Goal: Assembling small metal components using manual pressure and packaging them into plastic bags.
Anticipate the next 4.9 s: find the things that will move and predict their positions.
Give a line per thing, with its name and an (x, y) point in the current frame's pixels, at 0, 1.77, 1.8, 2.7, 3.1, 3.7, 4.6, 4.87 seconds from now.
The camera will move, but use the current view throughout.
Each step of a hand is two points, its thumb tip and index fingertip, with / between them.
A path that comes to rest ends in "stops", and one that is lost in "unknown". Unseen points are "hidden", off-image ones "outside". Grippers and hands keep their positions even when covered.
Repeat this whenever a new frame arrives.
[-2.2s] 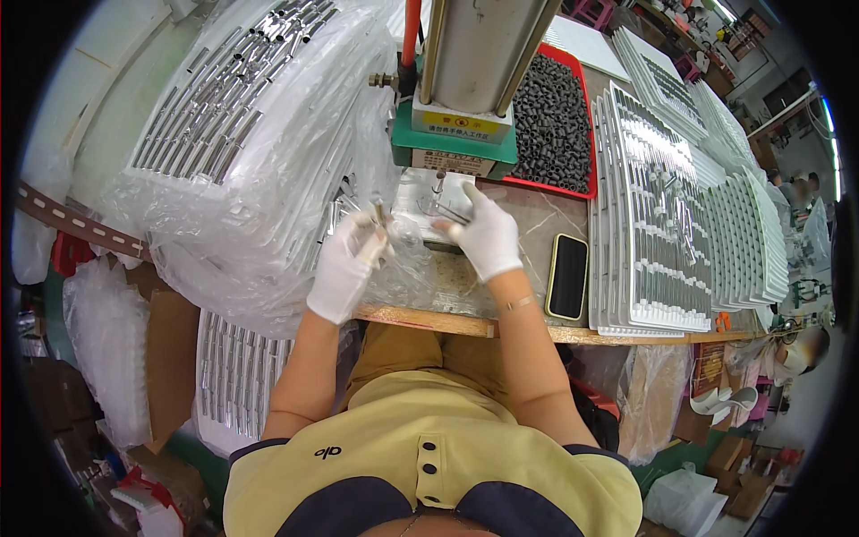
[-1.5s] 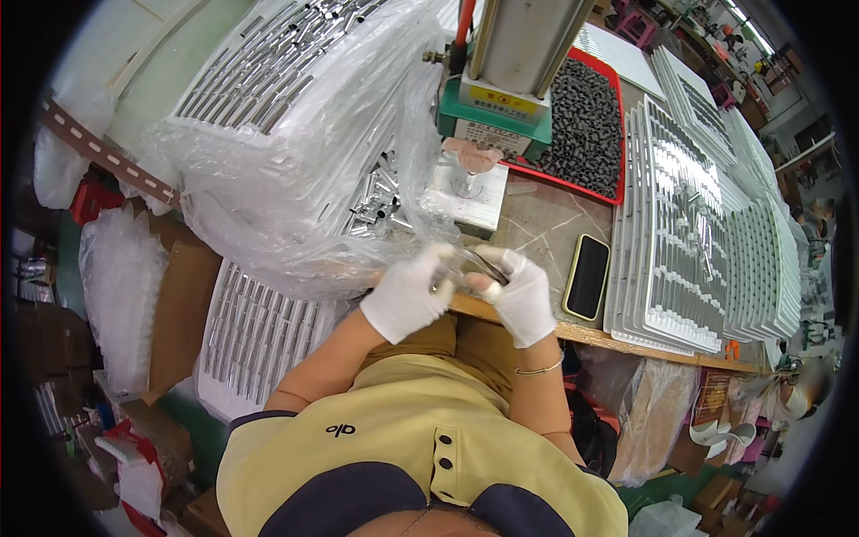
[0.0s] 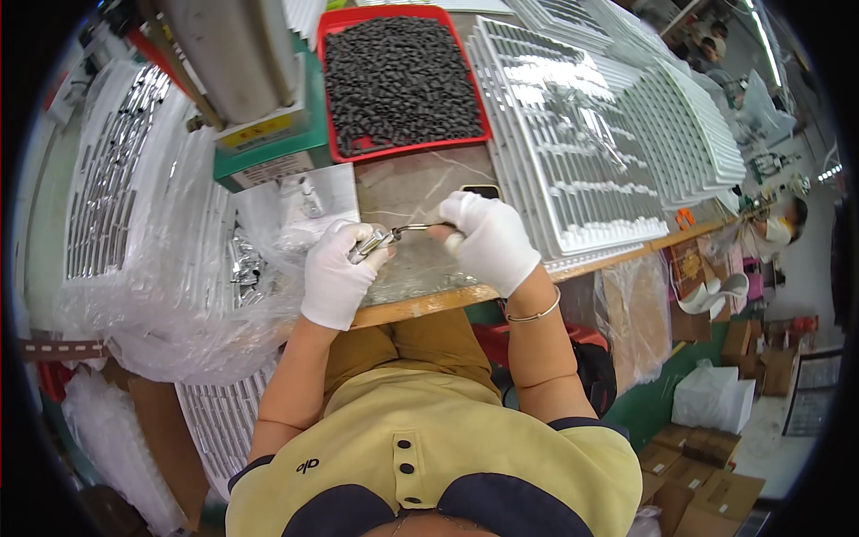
metal tweezers: (427, 227) (367, 198) (364, 194) (356, 233) (333, 250) (436, 172) (392, 140) (397, 135)
bunch of silver metal tubes: (370, 244) (283, 222) (290, 212) (320, 280) (288, 292) (243, 250) (274, 274) (305, 264)
silver metal tube: hidden (344, 209) (342, 206) (304, 198) stops
left hand: (386, 254)/(377, 240) (304, 216)/(291, 203) (310, 213)/(295, 199) (335, 285)/(336, 283) (307, 291)/(285, 282) (247, 259)/(232, 250) (295, 265)/(292, 263) (336, 263)/(329, 256)
right hand: (436, 231)/(438, 225) (346, 213)/(352, 194) (344, 208)/(350, 190) (335, 261)/(332, 239) (340, 280)/(345, 248) (434, 180)/(439, 173) (396, 139)/(405, 140) (405, 137)/(406, 139)

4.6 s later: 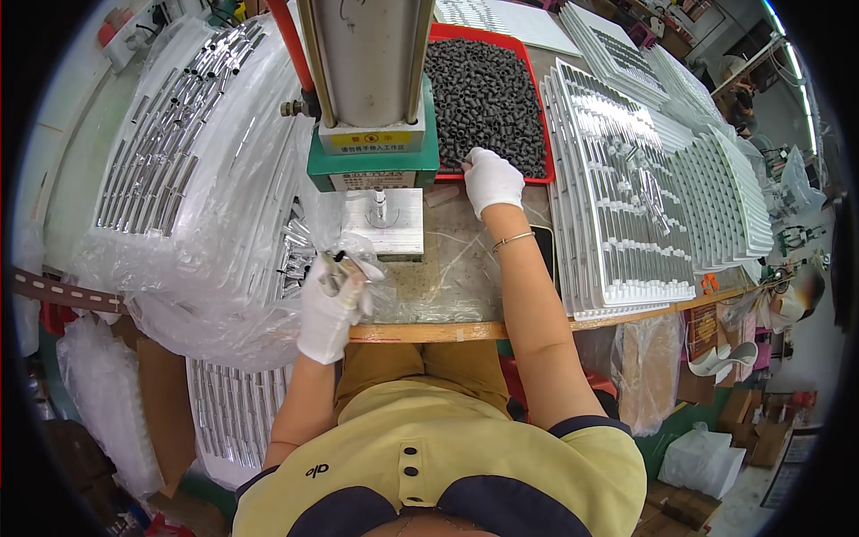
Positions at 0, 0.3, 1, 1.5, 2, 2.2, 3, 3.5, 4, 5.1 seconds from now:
metal tweezers: (464, 164) (470, 160) (551, 245) (507, 247) (454, 250) (425, 263) (440, 267) (450, 269) (439, 276) hidden
bunch of silver metal tubes: (336, 273) (368, 270) (435, 269) (420, 264) (393, 264) (384, 270) (330, 245) (394, 297) (382, 299) hidden
silver metal tube: hidden hidden hidden (655, 192) (429, 252) (415, 252) (386, 197) (381, 211) stops
left hand: (363, 270)/(354, 266) (401, 276)/(392, 267) (452, 277)/(447, 265) (444, 275)/(436, 260) (418, 273)/(407, 256) (411, 273)/(397, 253) (351, 245)/(349, 241) (417, 309)/(404, 297) (409, 309)/(390, 302) unknown
right hand: (469, 164)/(476, 166) (477, 164)/(477, 165) (571, 255)/(570, 245) (645, 196)/(653, 196) (436, 255)/(441, 236) (415, 268)/(413, 247) (386, 225)/(404, 194) (418, 284)/(412, 273) (408, 292)/(405, 278) (465, 263)/(455, 265)

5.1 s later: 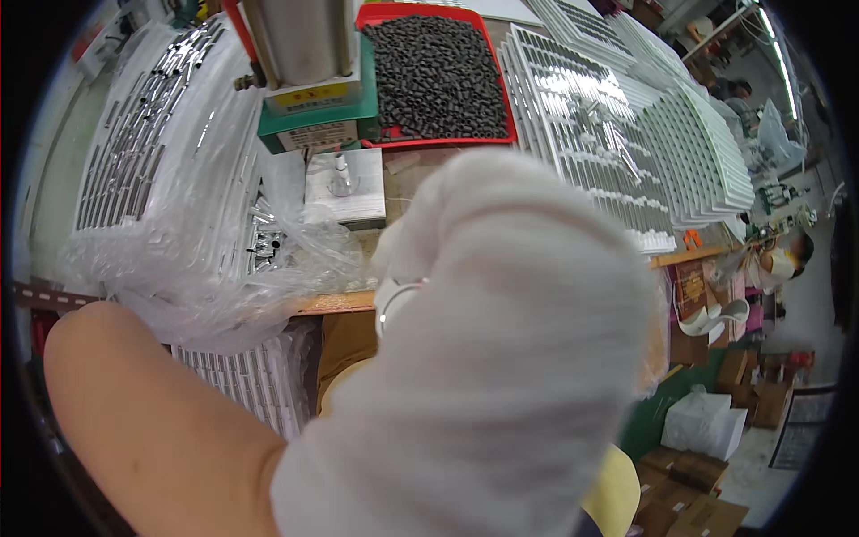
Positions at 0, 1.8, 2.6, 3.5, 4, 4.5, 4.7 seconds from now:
metal tweezers: hidden hidden (448, 231) (453, 133) (451, 127) (431, 237) (493, 218)
bunch of silver metal tubes: hidden hidden hidden (269, 218) (262, 246) (389, 243) (397, 243)
right hand: (434, 228)/(425, 230) (438, 233)/(425, 241) (427, 238)/(413, 247) (456, 135)/(458, 126) (455, 131)/(450, 126) (468, 238)/(448, 231) (520, 218)/(513, 212)

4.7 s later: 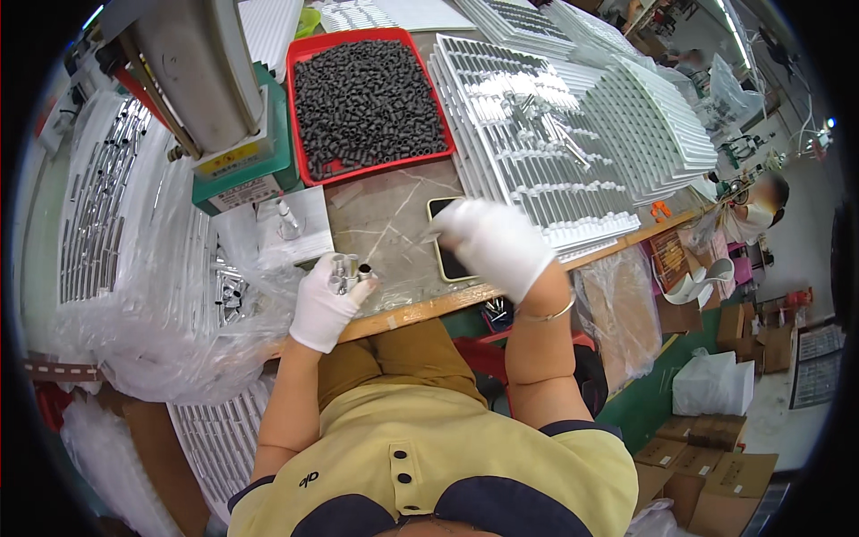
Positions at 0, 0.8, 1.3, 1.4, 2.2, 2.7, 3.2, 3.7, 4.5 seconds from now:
metal tweezers: (432, 234) (478, 129) (345, 253) (349, 261) (301, 216) (335, 251) (344, 266) (357, 258) (374, 245)
bunch of silver metal tubes: (346, 274) (319, 261) (302, 275) (306, 269) (247, 256) (296, 300) (314, 305) (311, 298) (295, 199)
silver metal tube: (287, 217) (287, 217) (287, 217) (287, 217) (249, 244) (304, 293) (324, 313) hidden hidden
silver metal tube: hidden hidden (309, 253) (312, 248) (288, 207) (261, 231) (261, 231) (261, 231) hidden
left hand: (373, 282)/(356, 273) (345, 270)/(344, 262) (332, 292)/(328, 273) (334, 287)/(327, 265) (259, 253)/(267, 253) (312, 305)/(320, 296) (332, 308)/(334, 300) (335, 298)/(324, 294) (309, 209)/(287, 214)
right hand: (459, 228)/(452, 224) (473, 137)/(470, 143) (326, 274)/(333, 256) (328, 280)/(332, 264) (298, 224)/(302, 208) (307, 270)/(305, 258) (320, 277)/(323, 276) (340, 271)/(347, 262) (376, 259)/(390, 248)

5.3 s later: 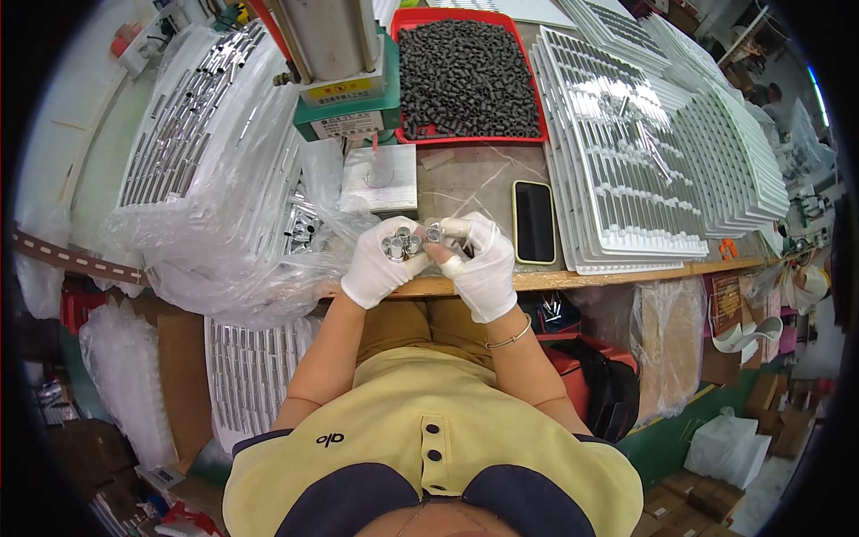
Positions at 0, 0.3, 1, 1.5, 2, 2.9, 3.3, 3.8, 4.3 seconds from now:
metal tweezers: (460, 244) (482, 251) (527, 248) (540, 250) (578, 301) (496, 325) (397, 326) (451, 217) (461, 214)
bunch of silver metal tubes: (401, 244) (430, 258) (465, 266) (479, 273) (486, 281) (409, 344) (297, 390) (264, 464) (263, 463)
silver metal tube: (435, 234) (462, 238) (497, 254) (513, 267) (565, 317) hidden hidden hidden hidden
left hand: (435, 256)/(423, 238) (453, 278)/(447, 257) (478, 285)/(467, 268) (490, 288)/(483, 281) (488, 277)/(486, 273) (439, 349)/(434, 344) (336, 387)/(321, 366) (296, 461)/(278, 450) (296, 455)/(273, 447)
right hand: (429, 248)/(437, 227) (445, 257)/(464, 241) (494, 251)/(492, 241) (516, 254)/(507, 257) (565, 302)/(567, 300) (469, 356)/(460, 317) (386, 340)/(377, 315) (434, 217)/(441, 212) (448, 212)/(456, 207)

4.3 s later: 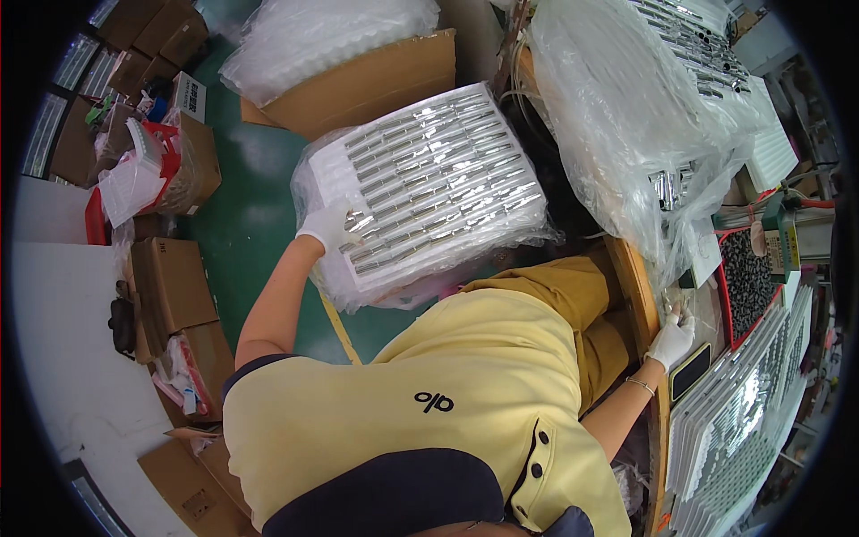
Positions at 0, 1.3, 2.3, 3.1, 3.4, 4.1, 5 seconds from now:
bunch of silver metal tubes: (354, 223) (336, 205) (359, 201) (359, 201) (359, 201) (359, 201) hidden
left hand: (358, 247)/(348, 215) (344, 207)/(337, 202) (332, 200)/(324, 184) (346, 206)/(332, 185) (363, 207)/(344, 185) (383, 203)/(366, 176) (563, 62)/(550, 43)
right hand: (679, 305)/(679, 307) (678, 304)/(676, 307) (677, 304)/(678, 305) (669, 305)/(673, 306) (666, 306)/(670, 308) (661, 308)/(668, 307) (655, 308)/(670, 305)

